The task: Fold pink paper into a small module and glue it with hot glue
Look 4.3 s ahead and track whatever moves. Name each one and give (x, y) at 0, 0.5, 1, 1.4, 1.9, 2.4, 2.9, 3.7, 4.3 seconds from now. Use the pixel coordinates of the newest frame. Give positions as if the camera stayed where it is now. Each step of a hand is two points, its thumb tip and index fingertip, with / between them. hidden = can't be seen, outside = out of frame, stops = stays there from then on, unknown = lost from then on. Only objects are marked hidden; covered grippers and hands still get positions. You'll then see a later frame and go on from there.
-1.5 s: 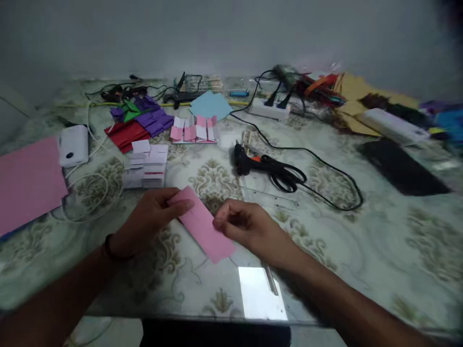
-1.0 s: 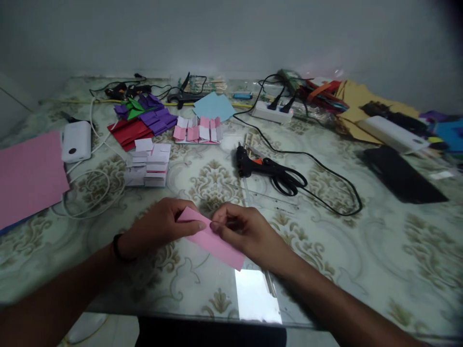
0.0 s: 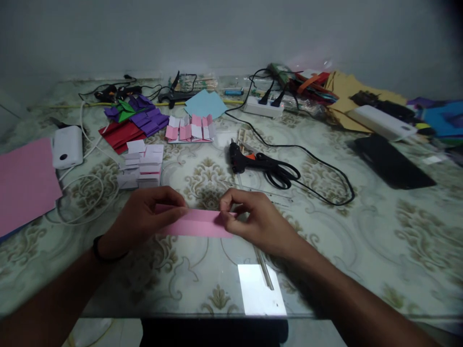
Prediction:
folded pink paper strip: (195, 223) (196, 199) (207, 239) (208, 231) (216, 231) (200, 225) (199, 233) (192, 215) (203, 240)
left hand: (188, 209)/(184, 211) (179, 192)/(173, 195) (207, 236)/(191, 246) (205, 230)/(193, 241) (181, 187)/(180, 189) (200, 214)/(184, 233) (201, 225)/(178, 239) (196, 218)/(183, 232) (194, 220)/(212, 221)
right hand: (225, 219)/(225, 220) (217, 200)/(223, 197) (201, 223)/(216, 226) (210, 252)/(198, 201) (214, 244)/(213, 245) (205, 244)/(194, 241) (204, 266)/(188, 260) (200, 234)/(206, 244) (205, 213)/(209, 215)

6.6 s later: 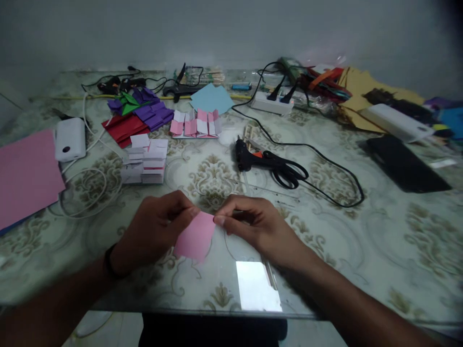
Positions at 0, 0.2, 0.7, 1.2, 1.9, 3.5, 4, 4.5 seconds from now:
folded pink paper strip: (195, 236) (190, 221) (203, 250) (199, 234) (218, 246) (201, 257) (236, 190) (188, 205)
left hand: (195, 209)/(188, 224) (184, 196)/(179, 210) (203, 225)/(206, 235) (197, 212)/(198, 221) (188, 229)/(183, 235) unknown
right hand: (213, 217)/(217, 226) (222, 206)/(225, 213) (215, 232)/(217, 233) (225, 219)/(226, 220) (220, 226)/(228, 229) (209, 220)/(205, 224) (240, 181)/(241, 190) (208, 243)/(215, 212)

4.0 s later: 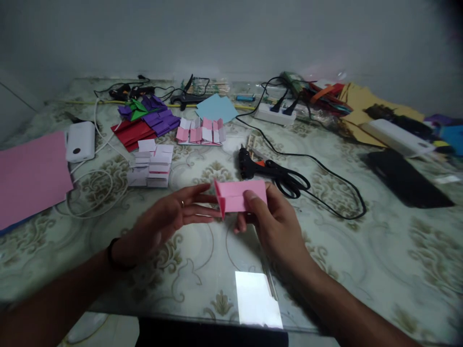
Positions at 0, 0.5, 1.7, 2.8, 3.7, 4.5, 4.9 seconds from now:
folded pink paper strip: (239, 197) (192, 209) (196, 214) (208, 220) (214, 221) (205, 207) (204, 208)
left hand: (181, 199)/(214, 186) (195, 205)/(198, 195) (204, 219)/(192, 235) (208, 224)/(219, 215) (207, 228)/(223, 219) (203, 217)/(204, 230) (204, 216)/(204, 231)
right hand: (243, 188)/(244, 197) (211, 248)/(218, 217) (205, 235)/(210, 243) (206, 224)/(219, 222) (208, 218)/(218, 221) (216, 221)/(219, 202) (215, 224)/(212, 213)

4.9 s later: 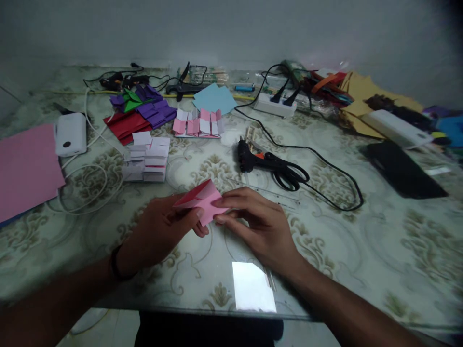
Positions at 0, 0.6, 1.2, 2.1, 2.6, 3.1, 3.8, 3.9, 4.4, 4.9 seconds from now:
folded pink paper strip: (203, 202) (203, 212) (202, 216) (199, 215) (198, 217) (192, 222) (192, 211) (192, 216) (197, 230) (190, 228)
left hand: (203, 211)/(203, 226) (206, 212)/(215, 207) (202, 212)/(215, 201) (202, 212)/(215, 202) (203, 215)/(216, 203) (201, 218)/(214, 201) (197, 211)/(210, 197) (197, 212)/(211, 201) (200, 222)/(222, 204) (198, 218)/(214, 209)
right hand: (214, 218)/(211, 207) (211, 223)/(213, 211) (209, 228)/(215, 210) (208, 221)/(215, 224) (206, 222)/(221, 228) (203, 223)/(218, 227) (209, 218)/(219, 225) (208, 220)/(220, 228) (208, 215)/(213, 220) (206, 215)/(212, 223)

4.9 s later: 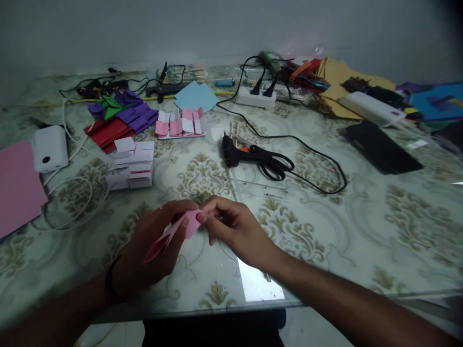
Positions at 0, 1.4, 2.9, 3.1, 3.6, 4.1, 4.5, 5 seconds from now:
folded pink paper strip: (177, 232) (192, 242) (189, 244) (188, 246) (188, 255) (189, 249) (192, 257) (185, 245)
left hand: (185, 221)/(199, 210) (198, 223)/(191, 237) (197, 227)/(173, 241) (198, 231)/(177, 244) (200, 236)/(173, 244) (198, 232)/(172, 242) (198, 228)/(175, 244) (184, 212)/(161, 233)
right hand: (190, 218)/(200, 224) (191, 221)/(203, 223) (194, 220)/(205, 226) (192, 221)/(203, 225) (194, 223)/(201, 230) (195, 221)/(203, 222) (199, 229)/(206, 230) (216, 222)/(220, 220)

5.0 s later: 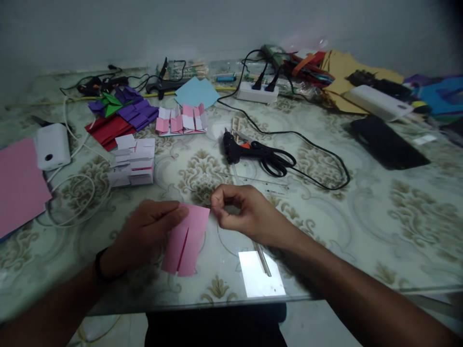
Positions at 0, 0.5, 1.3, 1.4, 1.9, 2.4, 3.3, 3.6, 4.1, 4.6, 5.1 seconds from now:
folded pink paper strip: (186, 240) (190, 237) (185, 239) (181, 230) (208, 235) (202, 241) (206, 239) (206, 246) (208, 247) (203, 244) (208, 238)
left hand: (185, 208)/(162, 228) (194, 219)/(174, 232) (186, 213)/(175, 233) (181, 204)/(173, 222) (193, 219)/(187, 238) (190, 221)/(171, 245) (187, 212)/(180, 231) (190, 218)/(184, 234) (189, 220)/(180, 234) (189, 222)/(190, 227) (184, 222)/(181, 226)
right hand: (216, 218)/(220, 216) (204, 218)/(210, 219) (220, 217)/(223, 217) (218, 210)/(220, 208) (204, 222)/(208, 223) (209, 232)/(210, 230) (191, 222)/(211, 225) (189, 227)/(206, 224) (194, 227)/(210, 228) (194, 227)/(201, 233) (199, 220)/(208, 225)

